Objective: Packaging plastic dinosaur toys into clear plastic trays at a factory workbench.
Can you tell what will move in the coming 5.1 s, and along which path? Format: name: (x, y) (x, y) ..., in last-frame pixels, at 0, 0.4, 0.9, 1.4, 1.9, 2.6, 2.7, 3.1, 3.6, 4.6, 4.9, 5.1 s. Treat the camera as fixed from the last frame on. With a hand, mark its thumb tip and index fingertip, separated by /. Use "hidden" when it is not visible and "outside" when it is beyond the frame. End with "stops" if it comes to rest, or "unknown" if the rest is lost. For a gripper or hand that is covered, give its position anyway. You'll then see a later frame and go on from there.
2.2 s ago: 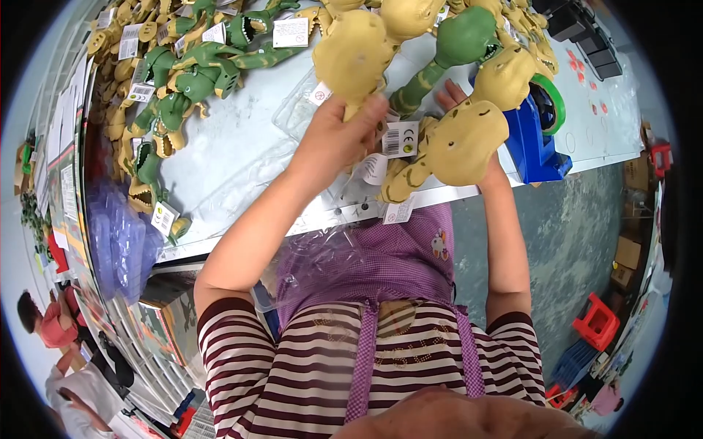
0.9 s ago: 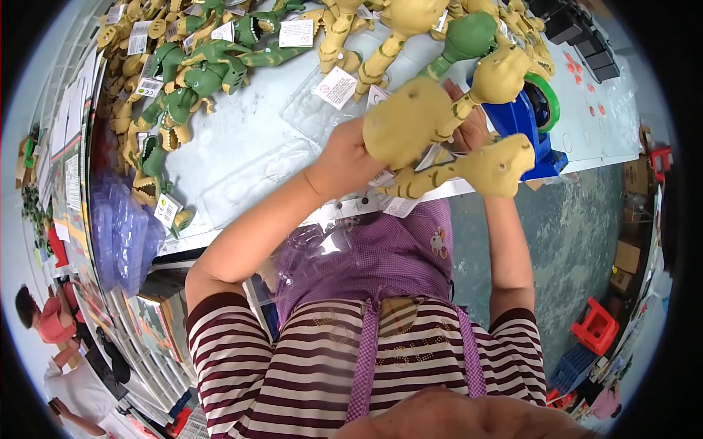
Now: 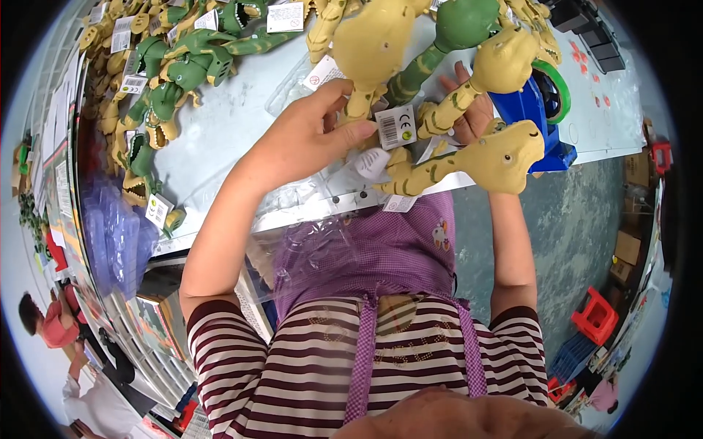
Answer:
yellow toy dinosaur: (367, 75) (374, 85) (394, 91) (399, 95) stops
yellow toy dinosaur: hidden hidden hidden hidden hidden hidden (143, 118) (125, 106) (221, 95) (161, 103) (243, 71) (282, 49)
left hand: (369, 129)/(356, 97) (368, 144)/(353, 104) (368, 155)/(360, 111) (252, 57)/(243, 27) (257, 55)/(255, 29) (177, 120)/(146, 107) (158, 116)/(132, 108) (101, 104)/(83, 96) (196, 91)/(180, 43) (141, 92)/(163, 63) (253, 67)/(277, 89) (301, 43)/(312, 75)

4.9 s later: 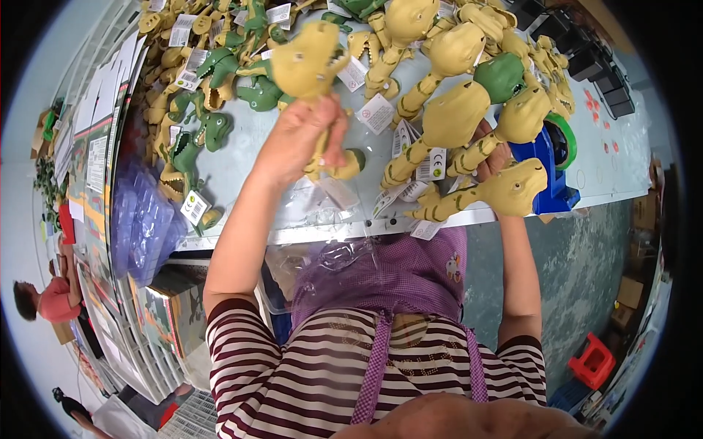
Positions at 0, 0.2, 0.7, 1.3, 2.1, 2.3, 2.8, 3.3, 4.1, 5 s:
yellow toy dinosaur: (319, 99) (350, 86) (377, 83) (392, 108) (398, 94) stops
green toy dinosaur: hidden hidden hidden hidden hidden hidden hidden hidden (233, 46) (221, 37)
left hand: (322, 96)/(336, 119) (363, 83)/(366, 112) (393, 86)/(384, 113) (396, 119)/(397, 116) (374, 135)/(364, 90) (327, 179)/(319, 144) (230, 250)/(210, 235) (237, 248)/(225, 235) (178, 190)/(178, 172) (175, 77)/(173, 66)
right hand: (471, 155)/(470, 130) (471, 156)/(469, 131) (471, 158)/(469, 133) (467, 157)/(469, 131) (473, 157)/(476, 130) (478, 153)/(479, 132) (487, 154)/(484, 144) (482, 155)/(479, 145) (486, 154)/(489, 132) (476, 154)/(478, 130)

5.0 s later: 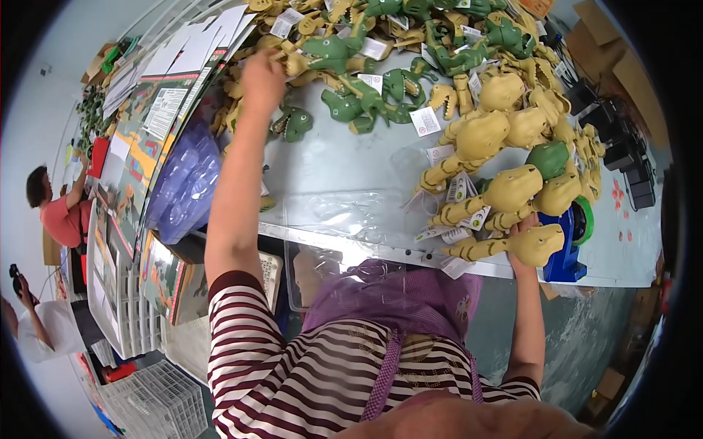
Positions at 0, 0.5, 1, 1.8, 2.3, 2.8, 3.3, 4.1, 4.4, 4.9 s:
yellow toy dinosaur: (283, 57) (235, 25) (293, 52) (363, 97) (319, 71) (280, 56) (359, 277) (356, 126) (360, 119) (369, 119)
green toy dinosaur: (335, 48) (326, 149) stops
green toy dinosaur: hidden hidden hidden (367, 151) (367, 151) (367, 151) (367, 151) (392, 124) (356, 113) (356, 113)
left hand: (272, 64)/(272, 53) (211, 37)/(211, 17) (318, 71)/(329, 54) (340, 110)/(346, 87) (333, 82)/(326, 53) (303, 42)/(297, 40) (332, 303)/(368, 278) (369, 124)/(373, 127) (366, 120)/(372, 110) (385, 134)/(380, 116)

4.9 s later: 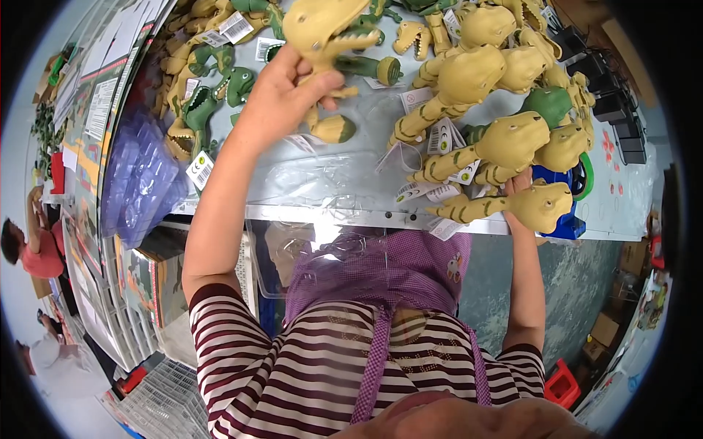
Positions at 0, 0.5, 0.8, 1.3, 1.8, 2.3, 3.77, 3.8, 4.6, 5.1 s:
yellow toy dinosaur: (323, 64) (419, 50) (432, 52) (421, 53) (420, 59) (409, 57) (321, 35) (316, 37) (361, 61) (401, 57)
left hand: (345, 78)/(337, 58) (426, 64)/(407, 50) (436, 65)/(413, 51) (424, 73)/(406, 61) (429, 78)/(409, 62) (424, 78)/(405, 56) (348, 23)/(354, 30) (340, 22)/(348, 29) (385, 62)/(383, 54) (415, 74)/(402, 60)

